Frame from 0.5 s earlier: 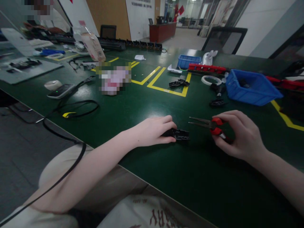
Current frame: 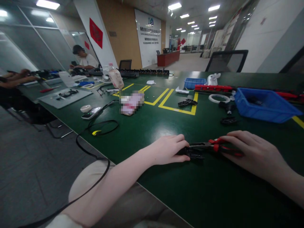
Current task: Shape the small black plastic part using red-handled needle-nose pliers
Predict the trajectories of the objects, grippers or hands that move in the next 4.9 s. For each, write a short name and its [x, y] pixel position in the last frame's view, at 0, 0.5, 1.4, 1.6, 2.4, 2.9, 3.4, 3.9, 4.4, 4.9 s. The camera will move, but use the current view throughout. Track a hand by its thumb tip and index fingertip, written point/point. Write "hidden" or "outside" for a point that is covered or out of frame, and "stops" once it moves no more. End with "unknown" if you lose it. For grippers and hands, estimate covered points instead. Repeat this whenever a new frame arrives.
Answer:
red-handled needle-nose pliers: [214, 146] [211, 145] [214, 141] [215, 140] [212, 154] [212, 155] stops
small black plastic part: [191, 153] [190, 152] [191, 152] [190, 152] [181, 150] stops
left hand: [190, 161]/[188, 149] [189, 160]/[189, 149] [189, 160]/[189, 149] [191, 164]/[189, 149] [185, 162]/[175, 151] stops
right hand: [226, 149]/[218, 143] [217, 151]/[213, 137] [216, 148]/[219, 135] [219, 148]/[223, 136] [217, 161]/[215, 145] [217, 163]/[215, 147] [216, 164]/[214, 148] [216, 164]/[214, 151] stops

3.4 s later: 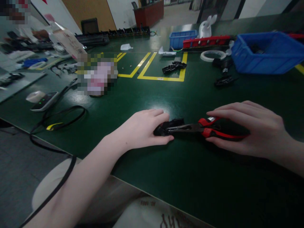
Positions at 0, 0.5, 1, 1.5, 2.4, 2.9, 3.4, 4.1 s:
red-handled needle-nose pliers: [203, 128] [203, 129] [203, 128] [203, 128] [203, 127] [210, 118] [241, 102] [214, 106]
small black plastic part: [169, 127] [169, 127] [169, 127] [169, 127] [169, 126] [168, 125] [171, 125] [177, 125]
left hand: [172, 138]/[163, 129] [173, 138]/[164, 128] [173, 138]/[164, 129] [173, 138]/[163, 129] [174, 137]/[165, 127] [173, 135]/[162, 125] [178, 134]/[168, 125] [178, 135]/[177, 117]
right hand: [210, 136]/[208, 117] [209, 136]/[207, 121] [209, 136]/[207, 123] [211, 135]/[208, 122] [206, 139]/[208, 120] [212, 129]/[215, 109] [226, 108]/[224, 95] [208, 113]/[208, 101]

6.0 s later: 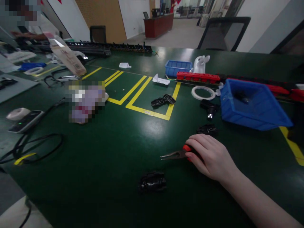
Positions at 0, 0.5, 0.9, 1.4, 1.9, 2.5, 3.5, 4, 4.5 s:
red-handled needle-nose pliers: [187, 152] [185, 153] [184, 155] [175, 163] [173, 171] [173, 175] [178, 165] [181, 160] [183, 158]
small black plastic part: [152, 182] [152, 182] [152, 182] [152, 181] [150, 192] [150, 191] [159, 180] [160, 172] [162, 171]
right hand: [184, 151]/[185, 147] [184, 151]/[185, 148] [185, 154]/[181, 151] [176, 161]/[174, 159] [173, 167]/[170, 164] [172, 171]/[171, 167] [178, 162]/[177, 160] [180, 154]/[179, 155] [183, 153]/[180, 153]

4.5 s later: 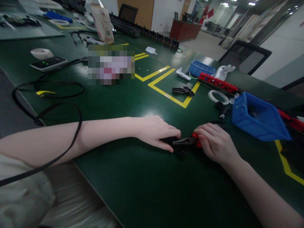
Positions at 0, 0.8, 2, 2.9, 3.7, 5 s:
red-handled needle-nose pliers: [196, 140] [197, 140] [198, 132] [202, 134] [202, 144] [201, 152]
small black plastic part: [174, 146] [172, 145] [174, 139] [176, 137] [175, 138] [171, 138]
left hand: [172, 152]/[175, 140] [171, 154]/[171, 141] [175, 150]/[164, 135] [178, 147]/[167, 135] [176, 146]/[167, 134] [172, 147]/[164, 135]
right hand: [198, 135]/[194, 136] [199, 135]/[195, 136] [207, 146]/[217, 125] [208, 146]/[219, 131] [209, 158]/[220, 138] [207, 166]/[216, 144]

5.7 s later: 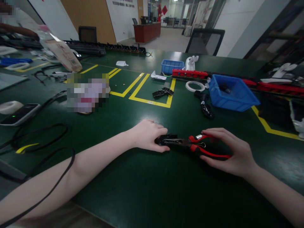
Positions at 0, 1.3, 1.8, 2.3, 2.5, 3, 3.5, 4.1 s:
red-handled needle-nose pliers: [192, 143] [189, 137] [186, 142] [190, 145] [188, 149] [188, 131] [184, 144] [186, 142]
small black plastic part: [166, 140] [164, 143] [158, 139] [159, 140] [158, 141] [160, 134] [162, 133] [161, 139]
left hand: [169, 150]/[160, 139] [165, 152]/[162, 141] [161, 147]/[154, 139] [161, 147]/[155, 139] [160, 148]/[155, 139] [163, 143]/[161, 133] [163, 142]/[156, 133] [163, 149]/[155, 140]
right hand: [202, 154]/[203, 132] [197, 148]/[201, 127] [195, 156]/[201, 132] [198, 159]/[206, 134] [197, 162]/[205, 137] [194, 144]/[203, 123] [193, 155]/[199, 132] [197, 155]/[198, 133]

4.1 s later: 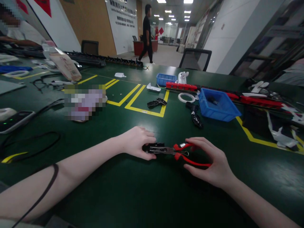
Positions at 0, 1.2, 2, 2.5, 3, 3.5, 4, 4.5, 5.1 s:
red-handled needle-nose pliers: [177, 151] [189, 173] [189, 169] [189, 167] [189, 167] [189, 166] [186, 163] [187, 166] [183, 164]
small black plastic part: [153, 148] [161, 164] [162, 162] [163, 161] [162, 161] [163, 160] [164, 159] [163, 159] [158, 158]
left hand: [155, 158]/[148, 149] [162, 178]/[153, 162] [163, 174]/[154, 159] [163, 172]/[154, 157] [163, 173]/[154, 158] [163, 173]/[154, 158] [164, 171]/[154, 157] [163, 170]/[154, 157] [159, 171]/[152, 156]
right hand: [186, 165]/[187, 142] [201, 185]/[197, 162] [199, 183]/[196, 159] [200, 181]/[197, 158] [201, 181]/[197, 158] [199, 178]/[196, 157] [194, 180]/[191, 153] [196, 180]/[192, 160] [191, 180]/[189, 159]

